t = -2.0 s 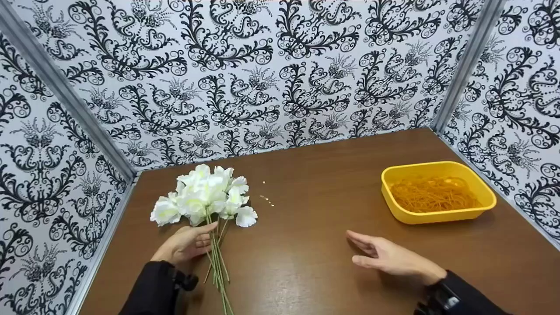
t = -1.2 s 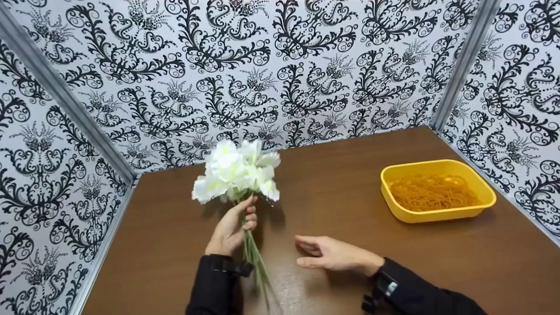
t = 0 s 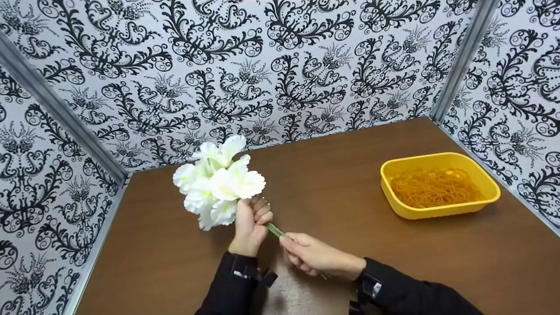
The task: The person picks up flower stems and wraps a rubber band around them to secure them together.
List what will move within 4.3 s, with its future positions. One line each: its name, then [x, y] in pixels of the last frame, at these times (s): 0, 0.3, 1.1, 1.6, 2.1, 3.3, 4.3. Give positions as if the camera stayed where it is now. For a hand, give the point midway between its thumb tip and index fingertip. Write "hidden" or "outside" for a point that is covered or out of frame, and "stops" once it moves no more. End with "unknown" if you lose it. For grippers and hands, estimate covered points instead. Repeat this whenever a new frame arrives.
bunch of white flowers: [230, 194] [224, 195] [214, 199] [204, 201] [208, 202] [212, 197] [213, 196]
left hand: [255, 204] [248, 199] [237, 199] [231, 201] [235, 206] stops
right hand: [286, 250] [286, 252] [293, 248] [286, 238] [285, 241] [326, 210] [416, 200]

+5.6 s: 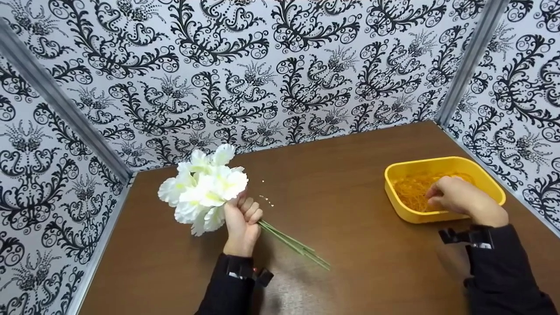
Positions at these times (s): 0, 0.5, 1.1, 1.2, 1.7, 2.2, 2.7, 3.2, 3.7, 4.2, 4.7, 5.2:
bunch of white flowers: [216, 197] [209, 198] [211, 192] [212, 192] [213, 190] [216, 190] [218, 190] [220, 189] [219, 189] [228, 188] [240, 188] [235, 190]
orange rubber band: hidden hidden [361, 194] [353, 200] [316, 223] [312, 240] [306, 235] [307, 234] [306, 242] [298, 233] [302, 228] [303, 231]
left hand: [242, 203] [237, 199] [238, 193] [240, 192] [239, 193] [241, 193] [245, 192] [245, 192] [245, 192] [254, 191] [266, 192] [260, 190]
right hand: [429, 204] [423, 192] [370, 196] [361, 200] [327, 226] [324, 240] [308, 232] [309, 234] [311, 244] [296, 229] [297, 215] [300, 220]

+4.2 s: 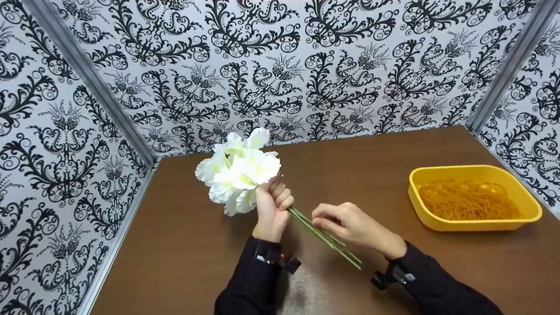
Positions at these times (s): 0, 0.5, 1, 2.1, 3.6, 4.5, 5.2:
bunch of white flowers: [250, 179] [262, 180] [258, 182] [237, 177] [219, 187] [250, 179] [211, 190]
orange rubber band: [318, 229] [322, 225] [323, 228] hidden [309, 230] [328, 234] [302, 222]
left hand: [275, 184] [288, 186] [283, 183] [264, 190] [252, 195] [279, 199] [242, 192]
right hand: [316, 226] [318, 211] [320, 217] [320, 239] [320, 249] [338, 220] [305, 238]

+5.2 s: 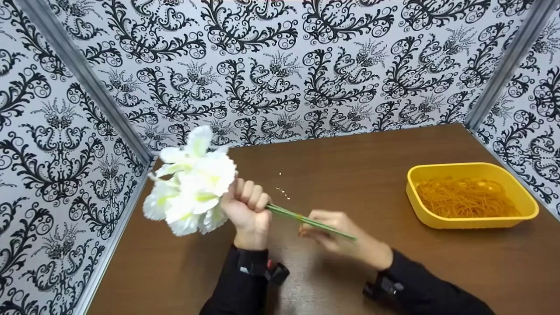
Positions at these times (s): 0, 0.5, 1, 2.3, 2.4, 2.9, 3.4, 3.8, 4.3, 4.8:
bunch of white flowers: [208, 189] [200, 188] [225, 178] [203, 191] [203, 190] [214, 180] [213, 180] [210, 180] [219, 179] [228, 182]
orange rubber band: [300, 220] [294, 226] [315, 233] [298, 222] [297, 223] [309, 226] [313, 225] [313, 227] [314, 231] [310, 229]
left hand: [239, 191] [236, 193] [256, 196] [239, 197] [240, 198] [249, 197] [245, 192] [239, 189] [245, 188] [253, 189]
right hand: [303, 236] [299, 260] [330, 225] [294, 250] [296, 253] [324, 232] [335, 234] [337, 239] [328, 236] [315, 230]

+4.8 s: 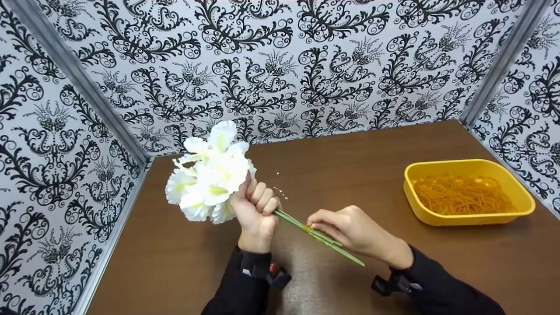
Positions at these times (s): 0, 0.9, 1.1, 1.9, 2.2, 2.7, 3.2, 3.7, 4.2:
bunch of white flowers: [225, 183] [222, 183] [224, 183] [226, 185] [230, 182] [248, 170] [296, 145] [336, 171] [333, 180]
orange rubber band: [307, 229] [304, 223] [306, 224] [308, 226] [308, 230] [312, 231] [332, 218] [348, 234] [346, 242]
left hand: [250, 190] [248, 188] [250, 189] [255, 192] [257, 193] [274, 182] [317, 186] [344, 220] [343, 226]
right hand: [312, 230] [314, 235] [315, 236] [319, 240] [318, 247] [322, 249] [337, 238] [351, 250] [353, 262]

